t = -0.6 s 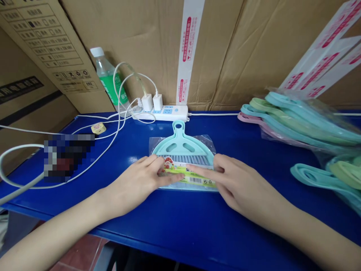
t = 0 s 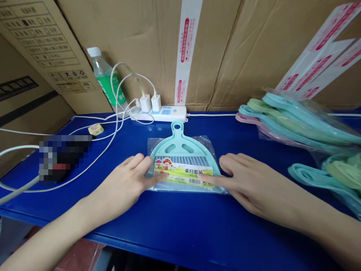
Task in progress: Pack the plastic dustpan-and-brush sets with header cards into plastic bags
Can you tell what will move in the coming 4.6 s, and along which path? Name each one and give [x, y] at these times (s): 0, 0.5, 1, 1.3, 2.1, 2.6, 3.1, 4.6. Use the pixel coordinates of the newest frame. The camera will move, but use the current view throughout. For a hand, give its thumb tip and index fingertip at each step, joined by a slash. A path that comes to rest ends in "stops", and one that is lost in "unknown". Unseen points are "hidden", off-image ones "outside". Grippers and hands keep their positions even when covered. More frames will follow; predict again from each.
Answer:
bagged blue dustpan set with header card: [182, 160] [182, 162] [182, 161] [185, 163] [217, 146] [242, 166] [245, 165] [277, 168]
left hand: [140, 174]/[167, 173] [132, 170]/[157, 176] [153, 169]/[152, 168] [153, 166]/[148, 160] [200, 177]/[182, 168] [201, 171]/[228, 168] [209, 170]/[217, 167] [251, 184]/[256, 151]
right hand: [225, 175]/[198, 180] [228, 173]/[211, 185] [215, 173]/[203, 164] [215, 171]/[203, 149] [235, 149]/[233, 129] [258, 149]/[263, 130] [315, 208]/[292, 155] unknown

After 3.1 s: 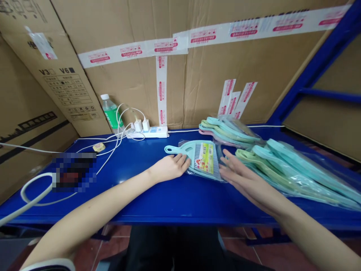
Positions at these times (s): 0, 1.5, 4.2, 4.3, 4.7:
bagged blue dustpan set with header card: [199, 157] [211, 156] [150, 151] [149, 151] [146, 150]
stack of bagged blue and green dustpan sets: [293, 172] [285, 173] [206, 175] [205, 175] [200, 176]
stack of bagged pink, green and blue dustpan sets: [228, 132] [228, 132] [206, 134] [201, 133] [194, 133]
blue dustpan-and-brush set: [232, 127] [232, 127] [208, 129] [204, 129] [196, 128]
left hand: [180, 163]/[187, 162] [201, 167]/[203, 149] [146, 166]/[149, 158] [145, 165]/[149, 157] [141, 160]/[146, 153]
right hand: [216, 167]/[219, 149] [306, 146]/[290, 138] [208, 128]/[205, 126] [205, 128]/[203, 126] [197, 128]/[197, 126]

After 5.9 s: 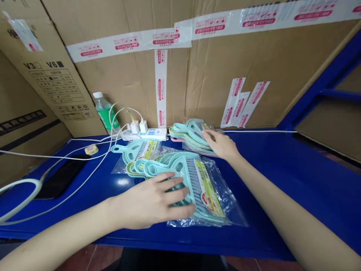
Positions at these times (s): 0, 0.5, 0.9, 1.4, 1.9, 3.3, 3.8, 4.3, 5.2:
stack of bagged blue and green dustpan sets: [189, 184] [187, 186] [182, 187] stops
left hand: [173, 209]/[192, 207] [168, 230]/[180, 199] [122, 145]/[123, 153] [127, 156]/[125, 161] [127, 155]/[126, 161] [125, 157]/[126, 159] [76, 177]/[80, 176] [88, 181]/[96, 177] [106, 181]/[104, 189]
right hand: [199, 131]/[199, 132] [192, 141]/[196, 131] [207, 132]/[204, 130] unknown

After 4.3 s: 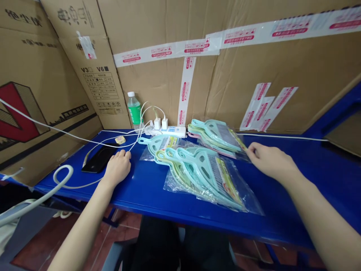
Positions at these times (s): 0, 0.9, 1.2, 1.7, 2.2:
left hand: [126, 160]/[129, 159] [141, 161]/[138, 168] [143, 162]/[136, 170] [142, 161]/[141, 168] [142, 162]/[143, 166]

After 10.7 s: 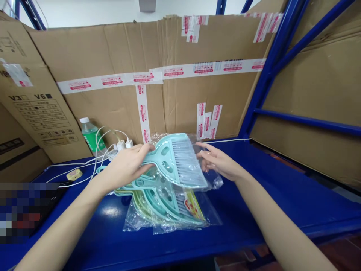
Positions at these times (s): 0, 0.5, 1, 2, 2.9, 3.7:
blue dustpan-and-brush set: [175, 160] [171, 156] [174, 158] [179, 162] [185, 167] [200, 148]
clear plastic bag: [185, 161] [178, 157] [180, 158] [180, 162] [179, 167] [87, 174]
left hand: [153, 160]/[152, 152] [150, 159]/[147, 153] [149, 161]/[148, 155] [153, 163]/[159, 148] [157, 173]/[166, 182] [57, 179]/[63, 185]
right hand: [196, 153]/[191, 143] [193, 154]/[186, 148] [193, 153]/[190, 156] [191, 151]/[189, 153] [191, 155]/[189, 155] [208, 146]/[206, 144]

